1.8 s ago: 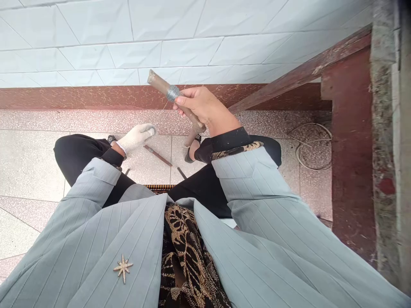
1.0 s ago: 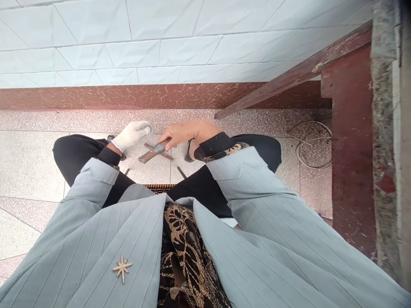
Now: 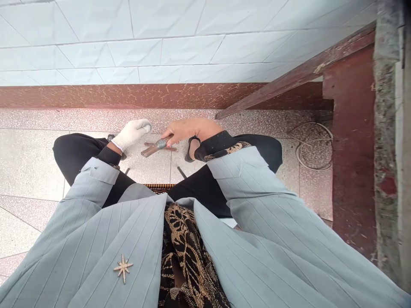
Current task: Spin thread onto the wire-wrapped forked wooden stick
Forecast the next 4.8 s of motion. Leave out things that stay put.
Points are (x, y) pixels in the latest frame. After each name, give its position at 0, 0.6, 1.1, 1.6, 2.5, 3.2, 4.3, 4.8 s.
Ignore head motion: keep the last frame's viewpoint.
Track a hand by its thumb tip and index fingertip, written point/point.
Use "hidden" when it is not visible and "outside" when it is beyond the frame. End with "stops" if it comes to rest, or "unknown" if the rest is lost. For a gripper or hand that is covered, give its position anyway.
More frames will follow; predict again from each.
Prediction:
wire-wrapped forked wooden stick: (168, 139) (178, 106) (174, 131) (175, 116) (168, 128) (170, 137) (172, 111) (176, 119)
thin reddish-brown stick with wire: (161, 147) (161, 145) (160, 144) (160, 143) (156, 139) (153, 147) (138, 165) (148, 140)
left hand: (149, 129)/(148, 133) (158, 141)/(157, 146) (151, 134)/(152, 138) (154, 132)/(154, 136) (150, 127)/(150, 130) (153, 136)/(154, 140) (159, 143)/(158, 148) (152, 131)/(151, 137)
right hand: (169, 146)/(167, 149) (167, 100)/(166, 107) (172, 138)/(172, 139) (163, 121)/(165, 124) (162, 138)/(164, 137) (170, 142)/(168, 143) (168, 117)/(166, 115) (165, 126)/(163, 126)

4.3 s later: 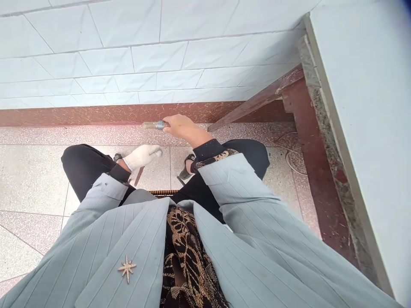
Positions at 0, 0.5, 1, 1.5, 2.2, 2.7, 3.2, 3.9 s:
wire-wrapped forked wooden stick: (168, 126) (172, 132) (173, 124) (172, 135) (192, 112) (168, 126) (163, 116) (168, 136)
thin reddish-brown stick with wire: (140, 173) (149, 150) (142, 158) (145, 145) (150, 129) (157, 150) (161, 150) (149, 158)
left hand: (158, 153)/(158, 157) (152, 142)/(151, 148) (153, 145)/(153, 151) unknown
right hand: (165, 131)/(163, 129) (163, 137)/(161, 137) (170, 127)/(167, 124) (167, 143)/(153, 137) (197, 110)/(184, 109) (162, 125)/(156, 123) (159, 111)/(155, 116) (167, 141)/(164, 142)

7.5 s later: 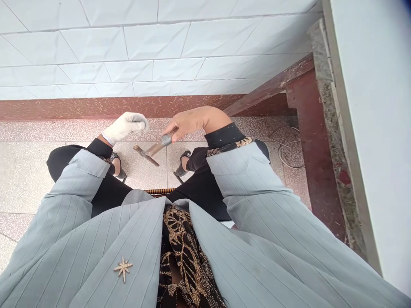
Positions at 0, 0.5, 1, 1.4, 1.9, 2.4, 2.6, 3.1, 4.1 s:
wire-wrapped forked wooden stick: (173, 134) (170, 114) (183, 97) (182, 89) (208, 78) (215, 74) (222, 69) (221, 75) (168, 103)
thin reddish-brown stick with wire: (146, 156) (134, 142) (155, 144) (158, 131) (158, 136) (147, 119) (140, 99) (124, 104) (153, 148)
left hand: (147, 126)/(146, 130) (138, 134)/(144, 131) (139, 134)/(146, 132) (140, 127)/(145, 120) (137, 120)/(141, 116) (121, 103)/(118, 103) (102, 95)/(105, 106) (112, 102)/(112, 112) (146, 125)/(149, 126)
right hand: (171, 142)/(164, 142) (165, 125)/(151, 115) (174, 102)/(161, 95) (178, 84)/(162, 96) (208, 64)/(183, 72) (214, 57)/(206, 60) (224, 63)/(210, 60) (221, 52)/(216, 65) (152, 93)/(163, 100)

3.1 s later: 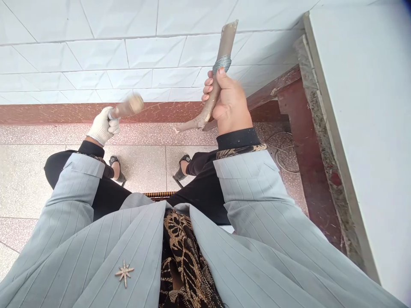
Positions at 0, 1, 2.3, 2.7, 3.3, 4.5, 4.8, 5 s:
wire-wrapped forked wooden stick: (217, 84) (168, 109) (169, 137) (171, 116) (166, 145) (160, 147) (172, 110) (172, 115)
thin reddish-brown stick with wire: (125, 109) (153, 151) (148, 144) (142, 153) (146, 150) (134, 153) (135, 155) (136, 157)
left hand: (114, 107)/(114, 116) (146, 129)/(149, 130) (144, 133)/(148, 135) (147, 129)/(149, 131) (146, 137)/(148, 139) (141, 130)/(144, 132) (150, 138)/(150, 141) (151, 142)/(150, 146)
right hand: (216, 64)/(212, 74) (152, 99)/(162, 106) (164, 139)/(168, 138) (160, 119)/(163, 122) (167, 152)/(170, 152) (159, 154)/(160, 155) (162, 111)/(164, 113) (166, 121)/(167, 120)

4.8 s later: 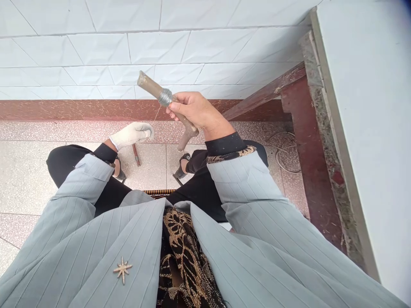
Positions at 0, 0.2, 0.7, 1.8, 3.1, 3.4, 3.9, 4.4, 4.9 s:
wire-wrapped forked wooden stick: (173, 106) (173, 112) (161, 142) (159, 141) (176, 112) (173, 128) (171, 114) (165, 137) (175, 105)
thin reddish-brown stick with wire: (136, 152) (137, 153) (135, 154) (132, 155) (134, 159) (135, 163) (138, 163) (136, 162) (135, 160)
left hand: (151, 135)/(151, 138) (152, 139)/(151, 143) (144, 131)/(146, 133) (140, 127)/(143, 130) (155, 150)/(155, 153) (153, 148)/(152, 152) (151, 142)/(153, 146) (145, 144)/(145, 148) (148, 143)/(149, 146)
right hand: (164, 107)/(165, 110) (167, 118)/(168, 117) (161, 149)/(163, 149) (159, 147)/(163, 147) (166, 111)/(167, 110) (169, 134)/(170, 134) (161, 115)/(166, 116) (163, 142)/(164, 143) (164, 104)/(168, 108)

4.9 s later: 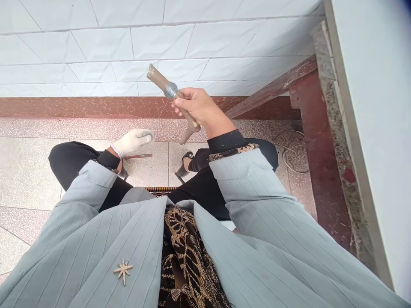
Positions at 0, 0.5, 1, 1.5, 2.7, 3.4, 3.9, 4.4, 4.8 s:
wire-wrapped forked wooden stick: (179, 101) (167, 138) (175, 110) (166, 146) (170, 102) (201, 71) (229, 54) (244, 48) (277, 40)
thin reddish-brown stick with wire: (137, 157) (135, 159) (138, 154) (134, 156) (129, 138) (160, 136) (164, 136) (159, 136) (155, 137)
left hand: (150, 139)/(151, 143) (144, 131)/(145, 136) (152, 137)/(152, 141) (149, 142)/(149, 145) (149, 142)/(148, 145) (146, 142)/(150, 136) (144, 142)/(150, 132) unknown
right hand: (167, 100)/(171, 104) (168, 143)/(166, 145) (169, 117)/(169, 115) (167, 150)/(168, 151) (159, 104)/(163, 105) (195, 70)/(189, 68) (212, 40)/(210, 49) (233, 32)/(227, 39) (279, 29)/(271, 27)

